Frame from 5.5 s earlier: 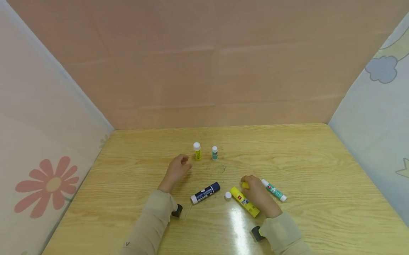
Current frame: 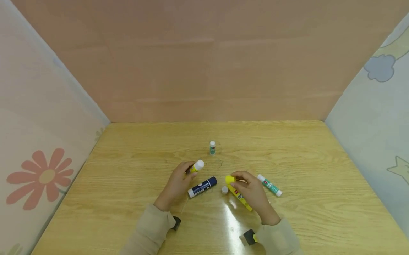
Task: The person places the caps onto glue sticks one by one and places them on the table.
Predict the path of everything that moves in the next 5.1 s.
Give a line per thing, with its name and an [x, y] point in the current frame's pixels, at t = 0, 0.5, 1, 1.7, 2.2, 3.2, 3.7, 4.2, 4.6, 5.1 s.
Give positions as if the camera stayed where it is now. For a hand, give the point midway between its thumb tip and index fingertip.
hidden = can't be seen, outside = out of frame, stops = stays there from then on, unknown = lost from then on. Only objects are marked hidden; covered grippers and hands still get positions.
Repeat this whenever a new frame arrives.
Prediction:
yellow glue stick: [194, 169] [196, 172] [199, 176] [203, 180] [205, 182] [207, 183] [207, 185] [207, 187] stops
yellow glue stick cap: [230, 179] [230, 176] [230, 176] [226, 178] [225, 179] [225, 182] [224, 184] [223, 186] stops
left hand: [199, 170] [201, 174] [205, 177] [210, 183] [213, 185] [214, 187] [215, 188] [214, 190] stops
right hand: [234, 181] [234, 179] [235, 179] [231, 180] [231, 182] [229, 185] [228, 186] [226, 189] stops

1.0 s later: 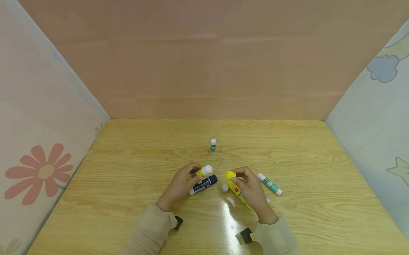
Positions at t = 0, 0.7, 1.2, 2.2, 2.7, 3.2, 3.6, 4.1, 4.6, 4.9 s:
yellow glue stick: [200, 174] [204, 178] [206, 180] [207, 182] [207, 183] [207, 185] stops
yellow glue stick cap: [231, 175] [227, 176] [226, 177] [226, 180] [225, 182] [223, 184] [223, 185] stops
left hand: [206, 175] [210, 181] [213, 183] [215, 185] [215, 187] [215, 189] [215, 189] [215, 190] stops
right hand: [235, 178] [232, 178] [231, 180] [230, 183] [229, 185] [227, 187] [226, 188] [225, 189] stops

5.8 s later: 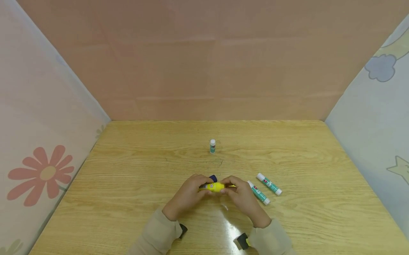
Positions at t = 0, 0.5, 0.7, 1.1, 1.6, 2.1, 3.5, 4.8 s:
yellow glue stick: [208, 187] [208, 184] [208, 184] [207, 183] [205, 185] [205, 188] [207, 196] [210, 199]
yellow glue stick cap: [220, 187] [219, 184] [219, 184] [218, 181] [216, 183] [216, 187] [217, 196] [220, 198]
left hand: [216, 191] [215, 188] [215, 187] [212, 186] [211, 188] [211, 192] [212, 201] [214, 204]

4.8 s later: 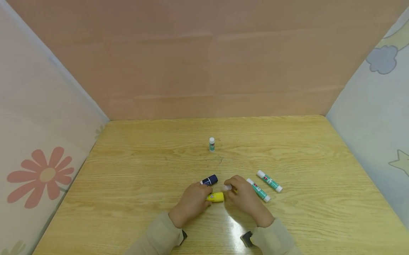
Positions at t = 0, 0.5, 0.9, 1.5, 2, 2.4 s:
left hand: [214, 202] [215, 200] [214, 187] [203, 167] [202, 156] [202, 151]

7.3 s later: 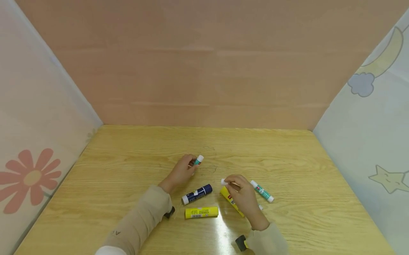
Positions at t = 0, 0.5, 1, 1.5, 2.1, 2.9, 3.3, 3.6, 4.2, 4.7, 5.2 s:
green and white glue stick: [197, 162] [200, 170] [204, 175] [206, 180] [207, 183] [207, 184] [207, 184] [208, 185] [209, 184] [207, 177] [202, 176]
white glue stick cap: [224, 181] [224, 181] [222, 180] [222, 181] [222, 182] [219, 183] [218, 183] [217, 184] [218, 184] [215, 176] [209, 174]
left hand: [201, 165] [205, 172] [210, 178] [212, 184] [214, 187] [213, 188] [214, 189] [215, 189] [216, 188] [213, 181] [207, 179]

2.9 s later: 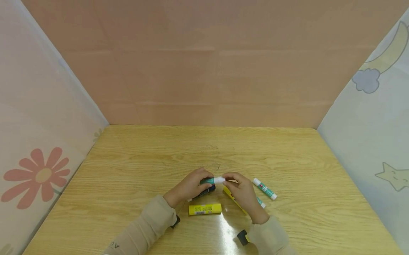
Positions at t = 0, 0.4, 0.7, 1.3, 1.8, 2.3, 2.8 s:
green and white glue stick: [210, 181] [210, 181] [211, 182] [212, 181] [210, 175] [205, 173] [204, 176]
white glue stick cap: [222, 180] [221, 180] [220, 181] [220, 181] [218, 174] [212, 172] [211, 175]
left hand: [216, 185] [216, 186] [218, 186] [218, 185] [216, 178] [210, 177] [208, 180]
right hand: [227, 182] [226, 183] [224, 184] [224, 184] [230, 179] [237, 179] [238, 181]

